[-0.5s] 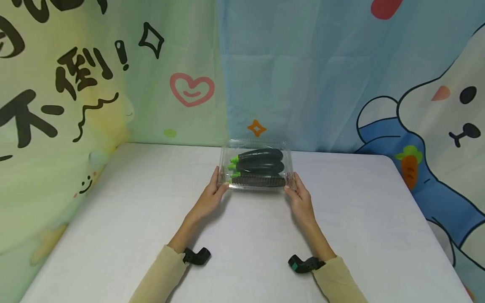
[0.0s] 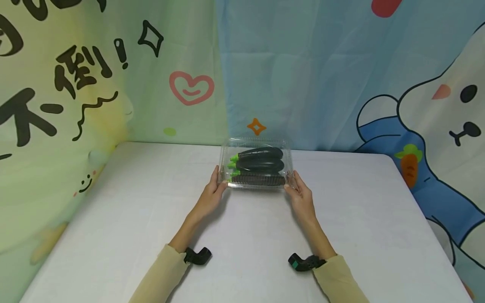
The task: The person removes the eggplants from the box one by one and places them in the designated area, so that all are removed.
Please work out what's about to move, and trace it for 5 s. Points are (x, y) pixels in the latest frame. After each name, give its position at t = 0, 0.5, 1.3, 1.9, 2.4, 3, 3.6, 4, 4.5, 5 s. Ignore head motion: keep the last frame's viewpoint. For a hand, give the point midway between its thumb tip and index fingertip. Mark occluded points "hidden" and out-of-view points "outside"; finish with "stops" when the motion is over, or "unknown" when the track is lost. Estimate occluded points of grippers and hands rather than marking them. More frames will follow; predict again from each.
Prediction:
left hand: (228, 172) (228, 172) (228, 171) (228, 171) (229, 172) (229, 171) (228, 169) (228, 169) (229, 166) (232, 160)

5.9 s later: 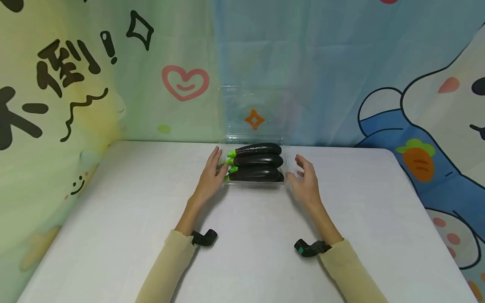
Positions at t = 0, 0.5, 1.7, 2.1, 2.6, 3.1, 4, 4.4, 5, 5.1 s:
dark purple eggplant: (255, 175) (255, 175) (255, 175) (253, 176) (254, 176) (254, 175) (256, 170) (261, 165) (276, 158) (280, 156)
right hand: (296, 163) (267, 163) (249, 174) (248, 174) (249, 174) (252, 175) (258, 170) (264, 164) (283, 158) (287, 157)

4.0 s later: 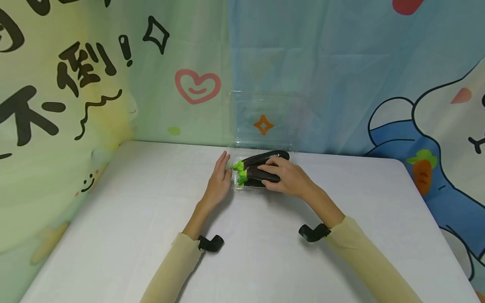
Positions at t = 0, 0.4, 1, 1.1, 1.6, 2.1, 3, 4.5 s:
dark purple eggplant: (264, 175) (268, 170) (284, 163) (288, 161) (308, 160) (315, 160) (318, 162) (313, 166)
right hand: (266, 175) (272, 170) (292, 164) (295, 162) (311, 158) (321, 161) (322, 161) (318, 163)

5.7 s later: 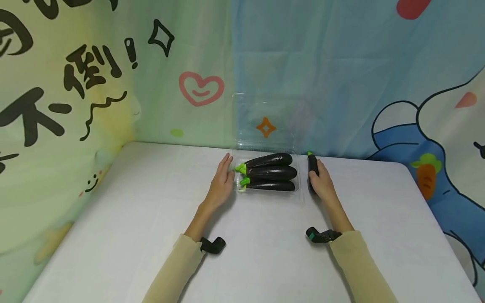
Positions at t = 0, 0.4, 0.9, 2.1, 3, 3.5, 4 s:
right hand: (320, 164) (318, 163) (302, 153) (271, 169) (267, 171) stops

